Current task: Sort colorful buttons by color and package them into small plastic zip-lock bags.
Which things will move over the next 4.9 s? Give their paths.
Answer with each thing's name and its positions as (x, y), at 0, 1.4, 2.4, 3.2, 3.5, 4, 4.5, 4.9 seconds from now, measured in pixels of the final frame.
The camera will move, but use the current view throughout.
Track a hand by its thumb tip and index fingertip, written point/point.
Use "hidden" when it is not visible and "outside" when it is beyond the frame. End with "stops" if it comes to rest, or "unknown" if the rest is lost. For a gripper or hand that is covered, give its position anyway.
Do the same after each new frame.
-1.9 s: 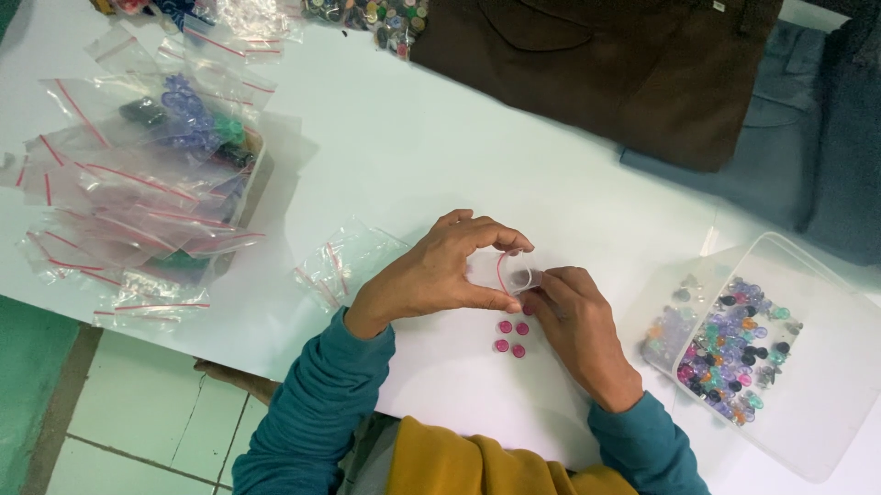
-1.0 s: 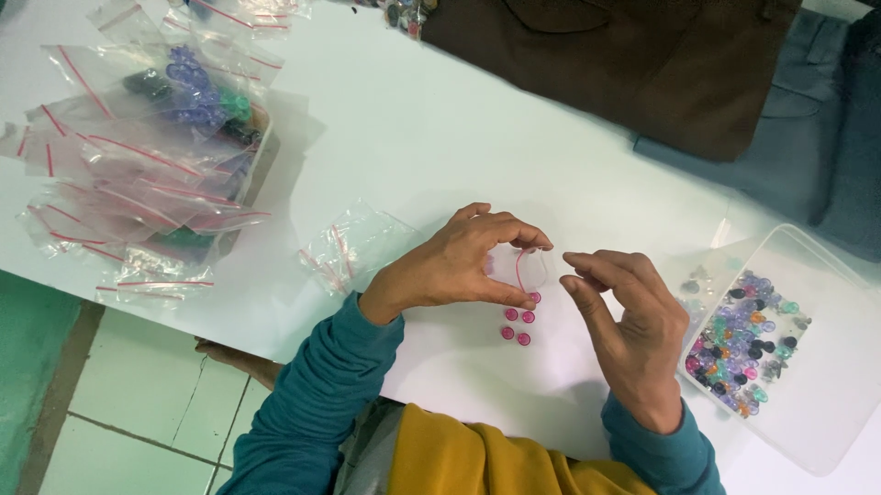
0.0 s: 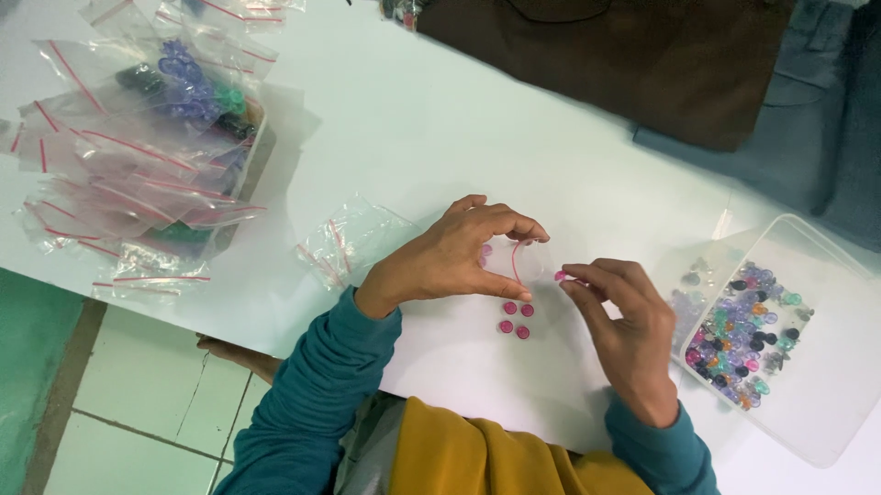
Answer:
small clear zip-lock bag: (512, 260) (514, 263) (521, 259) (570, 225) (561, 219) (600, 203) (612, 219) (602, 228)
pair of pink buttons: (519, 309) (573, 280) hidden hidden hidden hidden hidden hidden
pair of pink buttons: (515, 330) (515, 330) (534, 326) hidden hidden hidden hidden hidden
left hand: (530, 307)/(542, 242) (528, 311)/(541, 244) (534, 302)/(550, 242) (557, 186)/(593, 179) (548, 173)/(589, 180) (593, 250)/(600, 213) (602, 245)/(595, 218) (588, 226)/(583, 230)
right hand: (567, 285)/(568, 270) (569, 285)/(569, 268) (533, 334)/(527, 316) (611, 236)/(597, 209) (571, 252)/(568, 229) (603, 231)/(599, 221) (606, 229)/(596, 234) (605, 231)/(602, 228)

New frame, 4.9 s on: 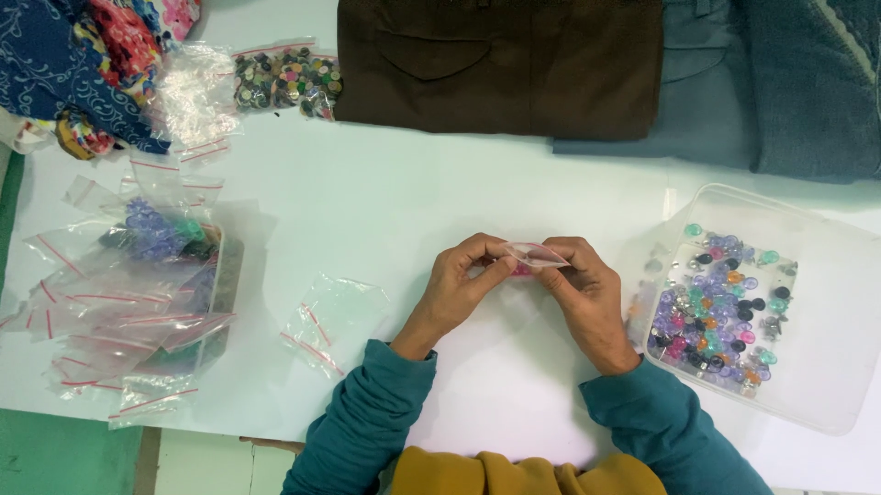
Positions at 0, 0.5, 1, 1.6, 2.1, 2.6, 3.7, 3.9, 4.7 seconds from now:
small clear zip-lock bag: (530, 258) (534, 240) (540, 240) (544, 244) (540, 240) (536, 242) (541, 236) (541, 239) (552, 258)
left hand: (517, 260)/(516, 264) (506, 240)/(515, 262) (525, 258)/(520, 272) (519, 260)/(513, 270) (522, 259)/(513, 279) (527, 261)/(522, 263) (533, 265)/(523, 268) (535, 268)/(523, 268) (544, 286)/(531, 284)
right hand: (530, 262)/(530, 259) (532, 265)/(533, 271) (527, 268)/(531, 269) (563, 245)/(545, 262) (544, 255)/(536, 271) (541, 256)/(538, 270) (546, 254)/(537, 258) (535, 258)/(527, 259) (545, 260)/(538, 252)

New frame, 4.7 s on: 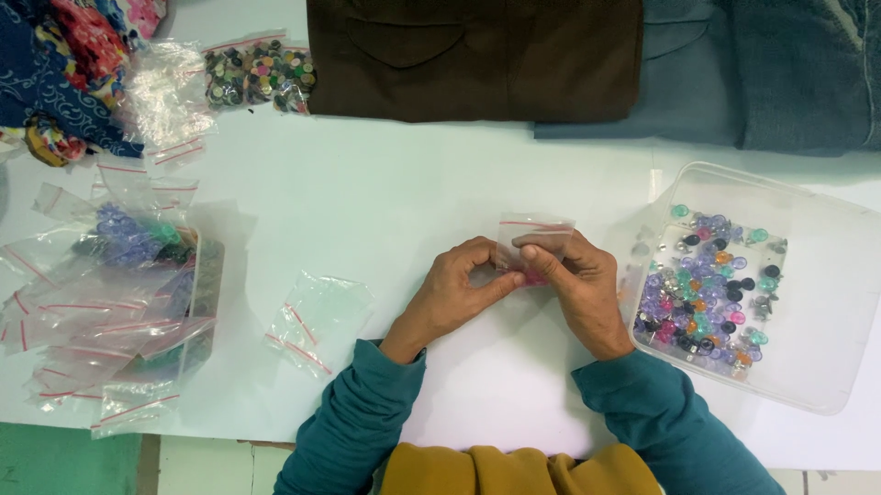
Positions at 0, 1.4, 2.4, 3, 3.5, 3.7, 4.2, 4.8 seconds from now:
small clear zip-lock bag: (533, 247) (513, 228) (508, 253) (506, 254) (510, 256) (511, 255) (510, 258) (499, 272)
left hand: (524, 277)/(513, 275) (507, 255)/(507, 250) (509, 264)/(500, 268) (502, 259)/(496, 265) (510, 265)/(502, 270) (511, 262)/(504, 268) (496, 255)/(493, 253) (499, 269)/(500, 262)
right hand: (525, 250)/(519, 242) (520, 247)/(516, 237) (525, 254)/(524, 248) (498, 271)/(499, 262) (525, 255)/(523, 248) (518, 258)/(518, 253) (524, 253)/(521, 253) (511, 267)/(507, 257)

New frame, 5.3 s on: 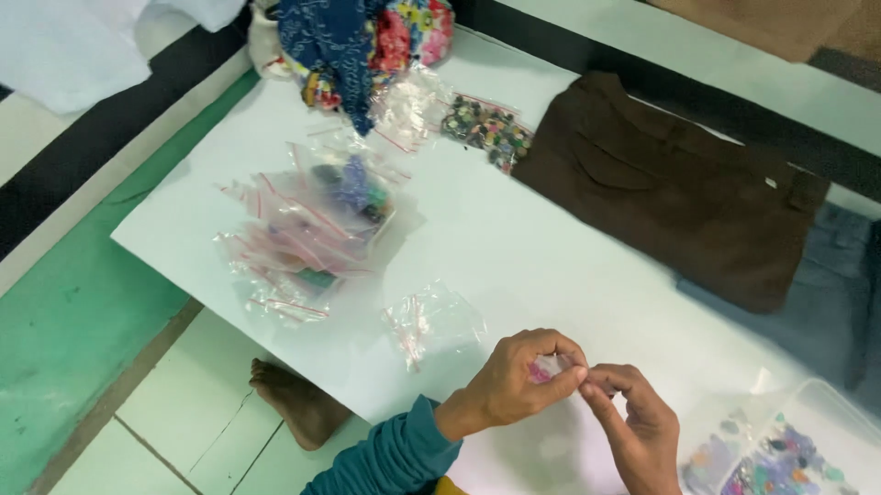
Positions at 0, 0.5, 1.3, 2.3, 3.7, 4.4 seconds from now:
small clear zip-lock bag: (548, 368) (475, 335) (321, 178) hidden hidden hidden
left hand: (584, 371)/(582, 371) (423, 320)/(428, 298) (295, 174)/(297, 152) (469, 196)/(475, 177) (786, 462)/(802, 458) outside
right hand: (586, 391)/(582, 383) (500, 335)/(491, 344) (322, 191)/(334, 178) (648, 196)/(639, 166) outside/(836, 491) outside

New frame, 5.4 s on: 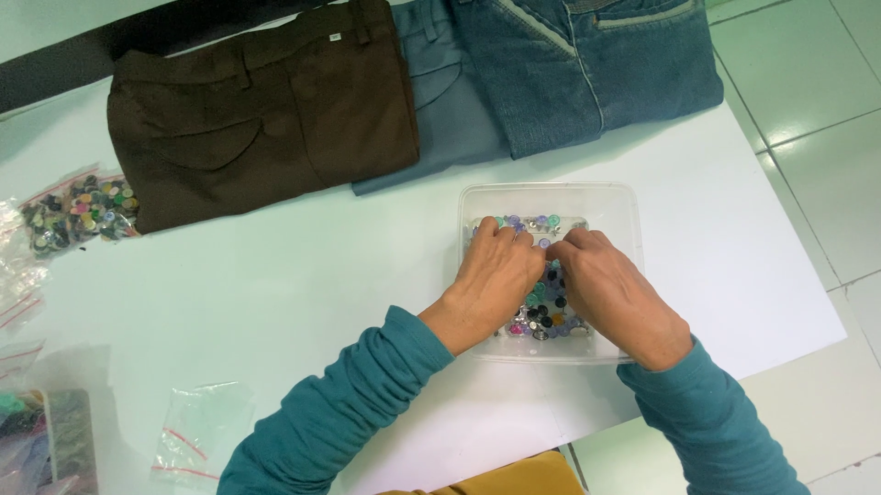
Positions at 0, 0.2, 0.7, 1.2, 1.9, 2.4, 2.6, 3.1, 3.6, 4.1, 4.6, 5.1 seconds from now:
translucent purple button: hidden hidden (398, 302) (350, 315) stops
translucent purple button: hidden hidden hidden hidden hidden hidden hidden (415, 267) (358, 350) (357, 341) stops
translucent purple button: hidden hidden hidden hidden hidden hidden hidden (533, 248) (375, 342) stops
left hand: (519, 271)/(524, 266) (514, 270)/(519, 265) (389, 317)/(389, 300) (345, 327)/(344, 316) (443, 286)/(444, 274) (513, 244)/(519, 246) (512, 245)/(519, 245) (398, 281)/(385, 280) (345, 365)/(339, 358) (344, 364)/(335, 350) (415, 316)/(414, 298) (498, 257)/(503, 257)
right hand: (571, 271)/(559, 263) (563, 272)/(555, 264) (532, 286)/(524, 275) (373, 326)/(369, 315) (457, 322)/(447, 307) (564, 249)/(555, 241) (563, 249)/(556, 246) (535, 262)/(527, 253) (366, 348)/(360, 345) (362, 347)/(357, 340) (476, 319)/(462, 307) (554, 267)/(545, 255)

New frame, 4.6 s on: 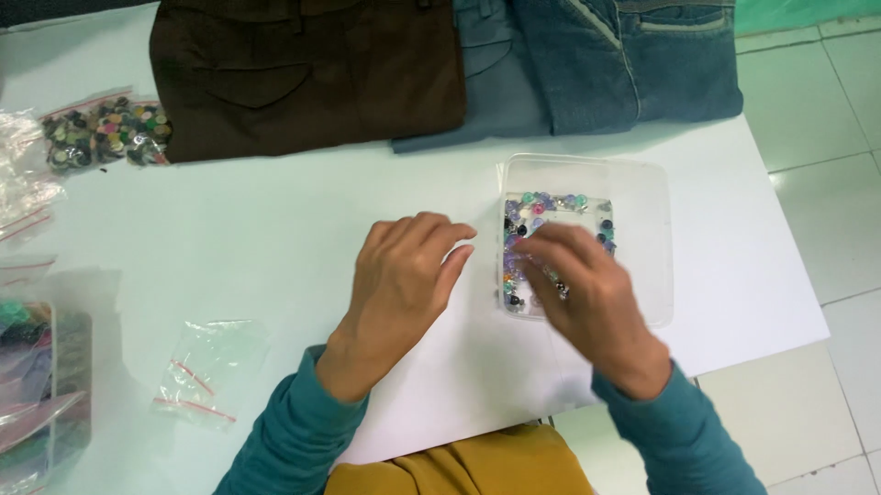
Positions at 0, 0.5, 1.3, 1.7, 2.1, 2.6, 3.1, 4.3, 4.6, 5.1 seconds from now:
translucent purple button: hidden hidden (529, 212) (384, 323) (394, 315) hidden hidden (394, 315) stops
translucent purple button: hidden hidden (568, 215) (417, 333) (405, 314) hidden hidden (405, 314) stops
translucent purple button: hidden hidden hidden hidden hidden hidden hidden (486, 298) (399, 341) (391, 333)
left hand: (468, 250)/(470, 233) (527, 225)/(533, 225) (519, 213)/(515, 209) (365, 323)/(363, 328) (374, 322)/(369, 317) (435, 273)/(437, 262) (522, 244)/(526, 246) (392, 313)/(388, 302) (373, 351)/(366, 344) (382, 352)/(370, 328)
right hand: (523, 261)/(514, 247) (579, 241)/(572, 229) (574, 223)/(572, 207) (411, 338)/(401, 324) (395, 317)/(389, 305) (487, 305)/(477, 291) (566, 264)/(557, 261) (490, 314)/(488, 286) (401, 342)/(404, 332) (401, 343)/(401, 322)

